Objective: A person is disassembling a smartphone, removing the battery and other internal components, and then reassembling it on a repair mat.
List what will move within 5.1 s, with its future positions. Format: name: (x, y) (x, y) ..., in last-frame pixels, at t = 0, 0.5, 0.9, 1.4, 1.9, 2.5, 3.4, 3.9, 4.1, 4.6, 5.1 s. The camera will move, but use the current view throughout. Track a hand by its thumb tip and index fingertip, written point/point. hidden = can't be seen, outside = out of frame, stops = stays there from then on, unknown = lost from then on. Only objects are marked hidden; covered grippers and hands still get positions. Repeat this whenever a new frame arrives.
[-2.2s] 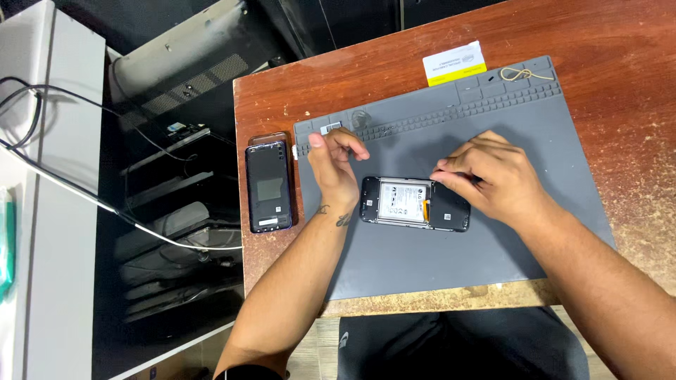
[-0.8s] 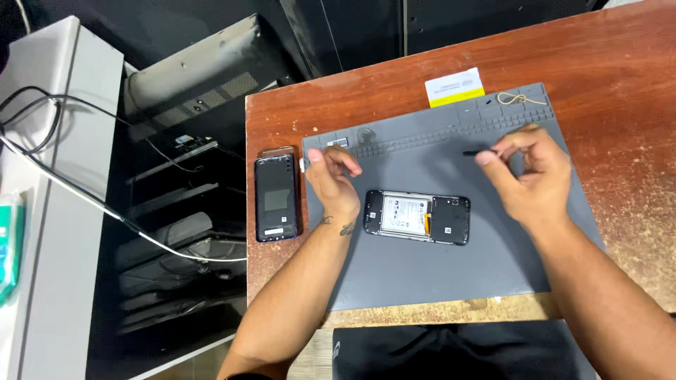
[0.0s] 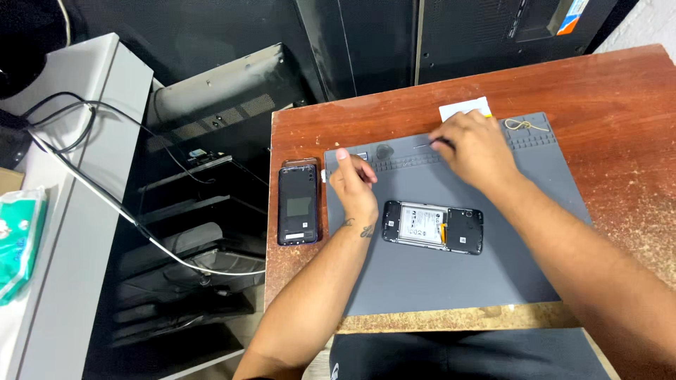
opened smartphone with exposed battery: (433, 227) (433, 227) (433, 227) (433, 230) (444, 219) (442, 218) (445, 217) stops
small black precision screwdriver: (438, 142) (439, 144) (440, 146) (441, 148) (441, 148) (441, 148) (441, 148) (441, 148) (439, 148) (527, 174) (517, 218)
left hand: (339, 152)/(374, 177) (341, 152)/(375, 176) (340, 152)/(374, 177) (456, 256)/(462, 213) (458, 236)/(464, 222) (458, 236)/(463, 227) (458, 235)/(463, 225) (464, 219)/(451, 224) (456, 213)/(447, 218) (451, 215)/(455, 218) (470, 222)/(468, 217)
right hand: (437, 146)/(436, 139) (421, 158)/(424, 162) (417, 161)/(423, 161) (479, 185)/(486, 189) (492, 241)/(497, 240) (485, 232)/(488, 230) (488, 232)/(490, 235) (472, 155)/(469, 151) (451, 151)/(450, 144) (527, 177)/(535, 173) (507, 224)/(528, 214)

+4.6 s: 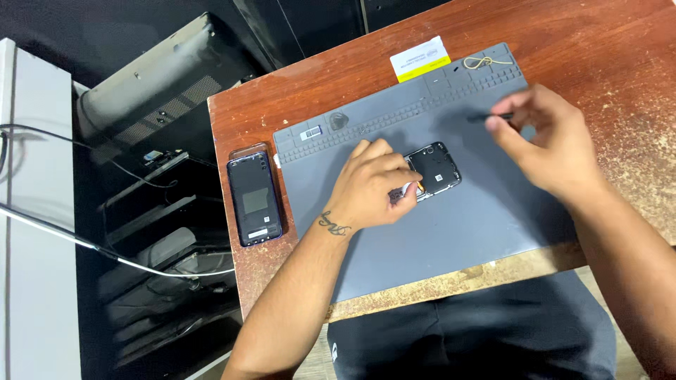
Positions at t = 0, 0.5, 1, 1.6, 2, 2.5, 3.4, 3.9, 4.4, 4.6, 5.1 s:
small black precision screwdriver: (489, 118) (483, 171) (475, 176) stops
left hand: (414, 179)/(419, 181) (435, 184)/(433, 177) (447, 190)/(442, 189) (447, 188)/(442, 191) (448, 191)/(441, 190) (401, 170)/(428, 159) (401, 169)/(423, 167) stops
right hand: (490, 121)/(498, 115) (474, 178)/(494, 164) (461, 184)/(470, 175) (461, 183)/(468, 174) (461, 181)/(472, 176) (457, 178)/(467, 173) (457, 182)/(473, 176) (457, 181)/(469, 176) (457, 179)/(467, 175) (460, 180)/(469, 179) (459, 179)/(466, 173)

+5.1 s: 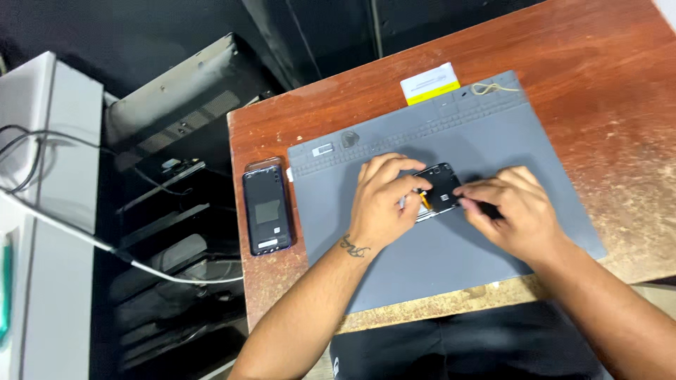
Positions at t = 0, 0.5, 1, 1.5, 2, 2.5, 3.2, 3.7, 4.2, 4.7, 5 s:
small black precision screwdriver: (477, 204) (483, 205) (482, 201) (483, 204) (482, 207) (480, 205) (480, 206) (479, 205) (533, 164) (538, 157) (538, 160)
left hand: (406, 189)/(427, 189) (411, 188)/(427, 190) (409, 188)/(425, 189) (406, 188)/(423, 189) (406, 187)/(423, 188) (406, 186)/(423, 189) (405, 187)/(421, 188) (404, 186)/(420, 185) (414, 187)/(414, 162) (442, 214)/(429, 163) (452, 219)/(406, 172)
right hand: (461, 201)/(469, 196) (463, 197)/(466, 193) (462, 194)/(470, 190) (460, 194)/(466, 192) (460, 200)/(462, 196) (459, 198)/(462, 193) (460, 198)/(464, 193) (460, 195)/(465, 191) (535, 166)/(570, 156) (540, 155)/(568, 143) (540, 158)/(568, 144)

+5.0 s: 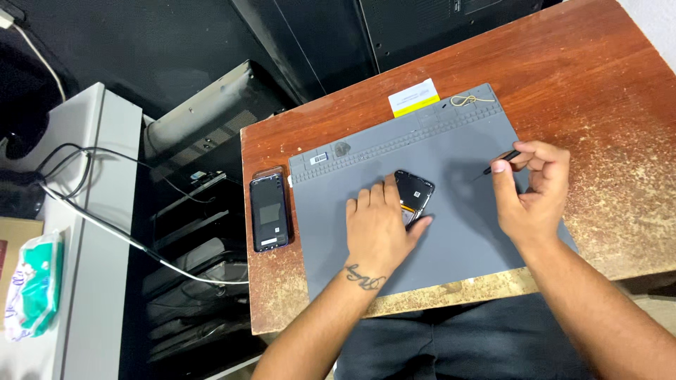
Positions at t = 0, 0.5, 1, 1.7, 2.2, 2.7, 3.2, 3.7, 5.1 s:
opened smartphone with exposed battery: (399, 212) (399, 213) (415, 205) (416, 193) stops
small black precision screwdriver: (499, 164) (497, 166) (495, 167) (481, 174) (471, 161) (399, 125) hidden hidden hidden
left hand: (430, 219)/(388, 177) (389, 252)/(385, 194) (375, 185)/(388, 158) (430, 242)/(393, 170) (312, 138)/(336, 164) (293, 136)/(321, 158) (277, 141)/(305, 158) (278, 140)/(307, 157) (282, 140)/(313, 156)
right hand: (501, 161)/(523, 148) (502, 162)/(522, 149) (500, 160)/(519, 148) (486, 167)/(497, 152) (478, 168)/(495, 168) (403, 125)/(403, 120) (368, 157)/(370, 152) (367, 149)/(367, 155) (368, 156)/(374, 157)

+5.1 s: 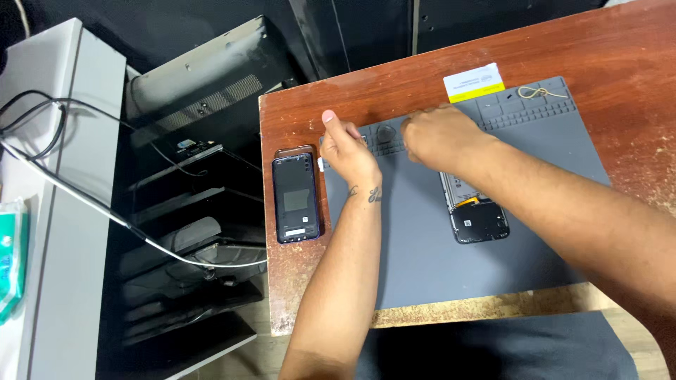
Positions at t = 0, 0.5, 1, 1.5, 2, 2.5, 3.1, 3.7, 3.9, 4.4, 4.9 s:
left hand: (326, 116)/(360, 138) (352, 108)/(373, 134) (493, 212)/(492, 183) (490, 211)/(490, 184) (491, 211)/(491, 184) (491, 210)/(490, 184) (490, 210)/(490, 184) (492, 210)/(491, 183) (499, 192)/(489, 179) (391, 122)/(400, 163) (387, 123)/(404, 162)
right hand: (414, 144)/(420, 146) (470, 168)/(473, 167) (510, 224)/(514, 221) (528, 225)/(518, 226) (531, 226)/(521, 230) (534, 225)/(517, 220) (530, 224)/(514, 219) (529, 229)/(512, 216) (525, 229)/(515, 215) (498, 140)/(488, 128) (473, 124)/(476, 118)

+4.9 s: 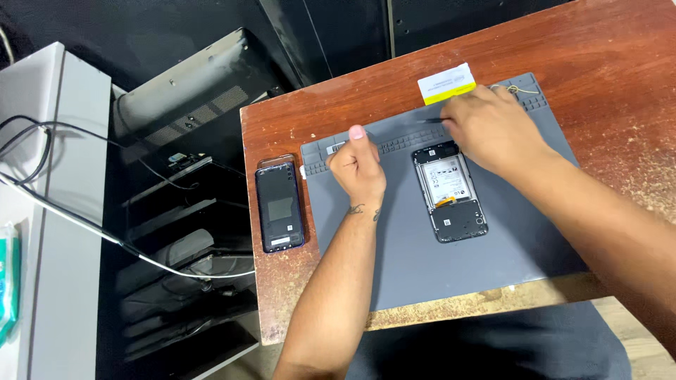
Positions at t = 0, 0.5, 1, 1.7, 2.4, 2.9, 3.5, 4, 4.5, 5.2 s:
small black precision screwdriver: (435, 119) (531, 182) (517, 177) (516, 192) (519, 192) (519, 192) (524, 201) (524, 201) (528, 205) (529, 207)
left hand: (356, 129)/(377, 165) (390, 144)/(375, 173) (404, 141)/(383, 172) (495, 209)/(491, 207) (489, 207)/(484, 204) (485, 207)/(482, 203) (487, 212)/(486, 206) stops
right hand: (447, 123)/(449, 117) (544, 185)/(553, 178) (520, 182)/(536, 159) (501, 196)/(516, 185) (498, 191)/(509, 187) (498, 194)/(504, 188) (494, 198)/(497, 194) (492, 200)/(496, 194) (495, 197)/(493, 196) (501, 198)/(499, 200)

